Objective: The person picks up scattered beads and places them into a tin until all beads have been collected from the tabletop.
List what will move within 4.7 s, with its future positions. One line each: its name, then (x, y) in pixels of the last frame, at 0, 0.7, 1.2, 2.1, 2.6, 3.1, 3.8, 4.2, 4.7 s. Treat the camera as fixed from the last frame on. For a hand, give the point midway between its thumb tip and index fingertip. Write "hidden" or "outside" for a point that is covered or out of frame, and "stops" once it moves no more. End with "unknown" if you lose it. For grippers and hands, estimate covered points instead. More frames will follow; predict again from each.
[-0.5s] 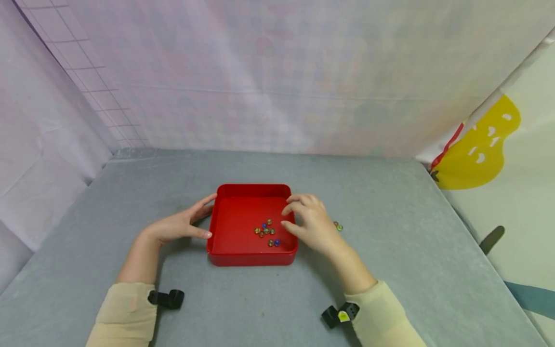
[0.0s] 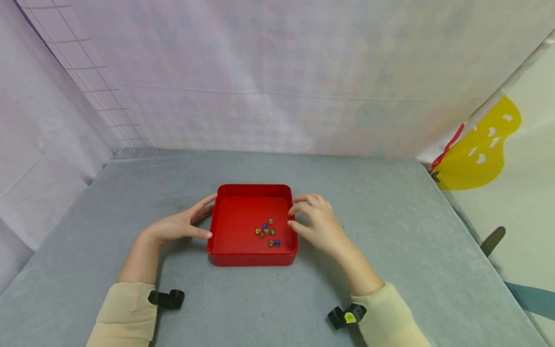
right hand: (297, 218) (309, 219) (318, 216) (335, 211) (335, 213) (334, 217) (333, 221) stops

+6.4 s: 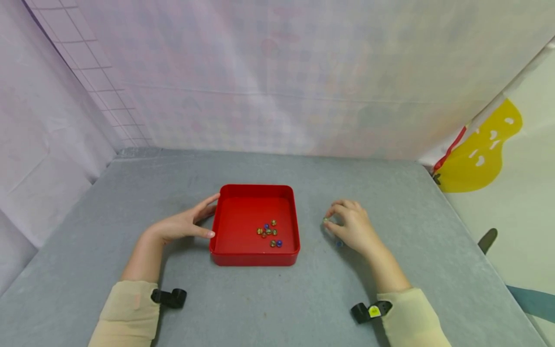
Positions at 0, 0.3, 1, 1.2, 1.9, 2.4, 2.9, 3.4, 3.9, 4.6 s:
green glass bead: (325, 221) (325, 220) (320, 219) (317, 219) (308, 221) (302, 223) (296, 225) (293, 228) (290, 229) (288, 228)
right hand: (332, 220) (331, 219) (326, 218) (323, 219) (315, 222) (309, 223) (304, 226) (300, 228) (298, 229) (295, 228)

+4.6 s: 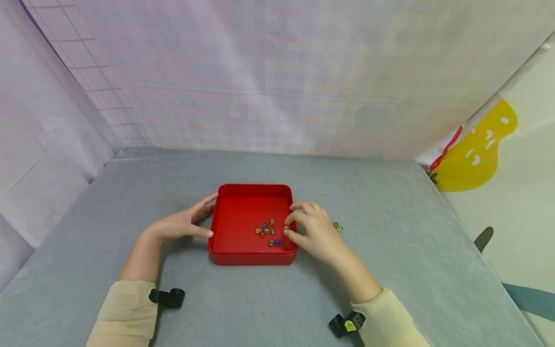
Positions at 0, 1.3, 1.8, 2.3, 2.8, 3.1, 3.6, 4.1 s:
right hand: (294, 228) (298, 225) (302, 223) (306, 221) (312, 218) (316, 217) (320, 216) (328, 214)

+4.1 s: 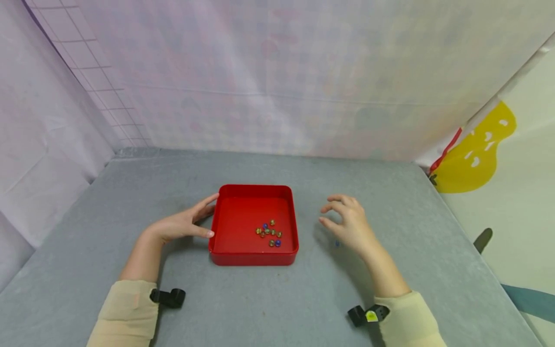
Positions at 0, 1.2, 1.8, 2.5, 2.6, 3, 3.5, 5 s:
right hand: (328, 215) (342, 213) (346, 217) (346, 222) stops

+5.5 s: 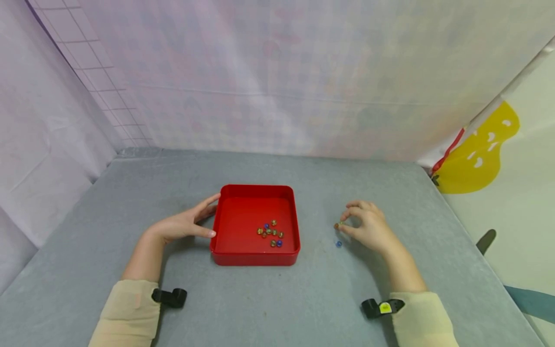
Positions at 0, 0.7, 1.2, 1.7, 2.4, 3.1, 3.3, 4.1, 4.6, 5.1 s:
yellow-green glass bead: (340, 224) (336, 222) (332, 220) (326, 221) (317, 223) (308, 227) (306, 228) (295, 234) (291, 236) (290, 236)
right hand: (347, 224) (343, 222) (338, 220) (333, 222) (325, 224) (315, 227) (312, 229) (303, 234) (299, 236) (298, 237)

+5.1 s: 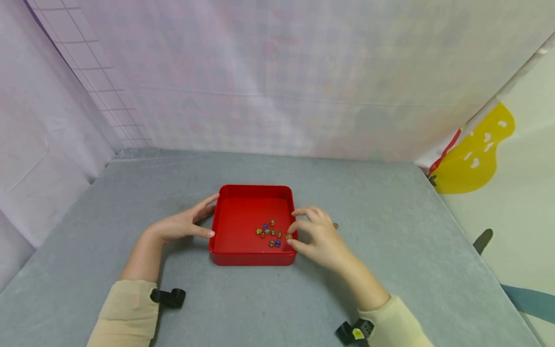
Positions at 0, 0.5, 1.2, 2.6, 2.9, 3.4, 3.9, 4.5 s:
right hand: (296, 237) (296, 236) (301, 233) (328, 216) (334, 215) (340, 215) (341, 218) (342, 221)

